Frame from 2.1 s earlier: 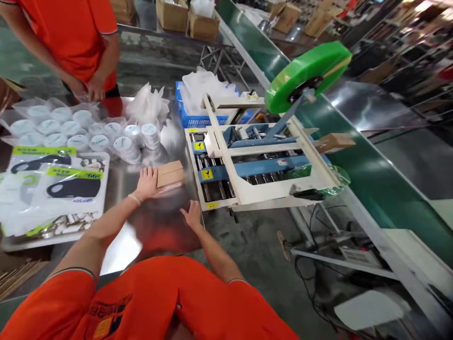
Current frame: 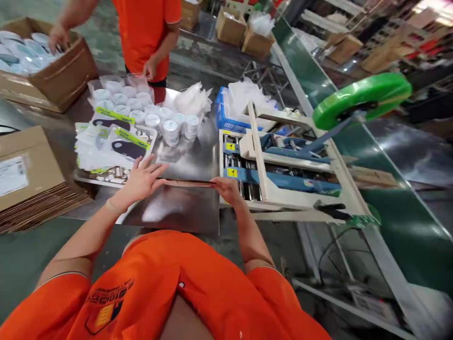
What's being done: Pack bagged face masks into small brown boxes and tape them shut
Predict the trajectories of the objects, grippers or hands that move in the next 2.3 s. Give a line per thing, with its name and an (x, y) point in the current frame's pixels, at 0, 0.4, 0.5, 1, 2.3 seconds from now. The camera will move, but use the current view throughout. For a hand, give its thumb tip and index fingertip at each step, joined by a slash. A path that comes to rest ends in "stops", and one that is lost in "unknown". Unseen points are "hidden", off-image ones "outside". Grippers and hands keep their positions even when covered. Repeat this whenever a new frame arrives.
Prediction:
small brown cardboard box: (188, 183) (191, 180) (193, 176) (197, 178) (172, 173)
left hand: (164, 180)/(165, 170) (176, 165)/(171, 171) (182, 160)/(176, 167) (180, 169)/(176, 162) (163, 187)/(165, 164)
right hand: (211, 184)/(209, 184) (210, 185)/(206, 176) (204, 191)/(199, 185) (198, 179)/(197, 179) (176, 198)/(178, 196)

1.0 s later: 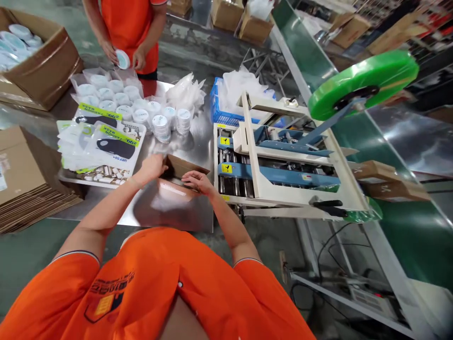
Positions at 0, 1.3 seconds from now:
small brown cardboard box: (183, 177) (158, 173)
left hand: (168, 166)/(164, 160) (151, 186)/(153, 162)
right hand: (185, 176)/(186, 176) (163, 197)/(166, 195)

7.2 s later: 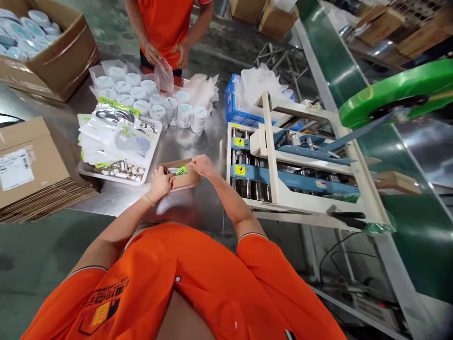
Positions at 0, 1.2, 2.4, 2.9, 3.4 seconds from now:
small brown cardboard box: (180, 176) (260, 138) hidden hidden (396, 190)
small brown cardboard box: (27, 161) hidden (8, 163) (150, 191) (191, 181)
left hand: (173, 179)/(172, 178) (234, 157)/(231, 139) (8, 190)/outside (127, 186)/(125, 165) (180, 167)/(175, 172)
right hand: (188, 158)/(189, 158) (201, 208)/(203, 196) unknown

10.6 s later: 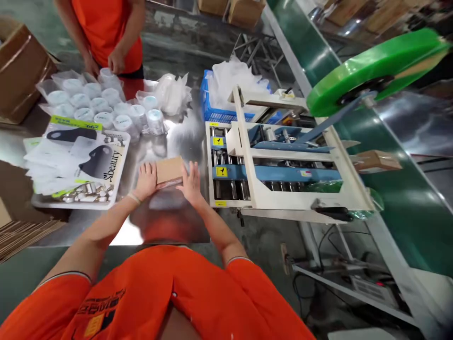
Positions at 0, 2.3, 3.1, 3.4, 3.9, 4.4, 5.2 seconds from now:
small brown cardboard box: (168, 172) (371, 165) stops
small brown cardboard box: (6, 194) (171, 193) (186, 184) (178, 186) (177, 185) (163, 184) (167, 182)
left hand: (169, 180)/(155, 164) (136, 201)/(128, 215) (164, 195)/(162, 191) (168, 191)/(164, 187) (158, 183)/(141, 170) (141, 202)/(144, 177) (149, 196)/(131, 171)
right hand: (177, 189)/(179, 167) (178, 196)/(176, 191) (170, 202)/(173, 201) (172, 194)/(173, 189) (174, 202)/(179, 180) (153, 168)/(155, 165) unknown

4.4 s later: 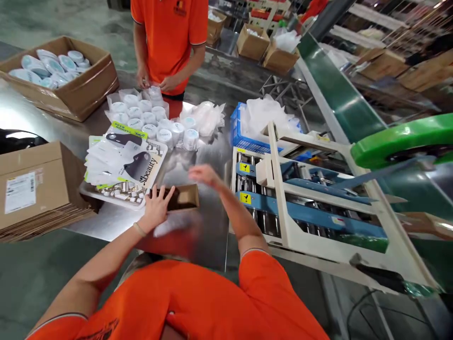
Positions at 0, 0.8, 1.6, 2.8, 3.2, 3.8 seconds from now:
bagged black face mask, Beauty label: (140, 165) (140, 165) (140, 165) (145, 157) (155, 166) (172, 183)
left hand: (165, 212)/(174, 188) (174, 208)/(164, 180) (174, 209)/(172, 209) (179, 208)/(173, 186) unknown

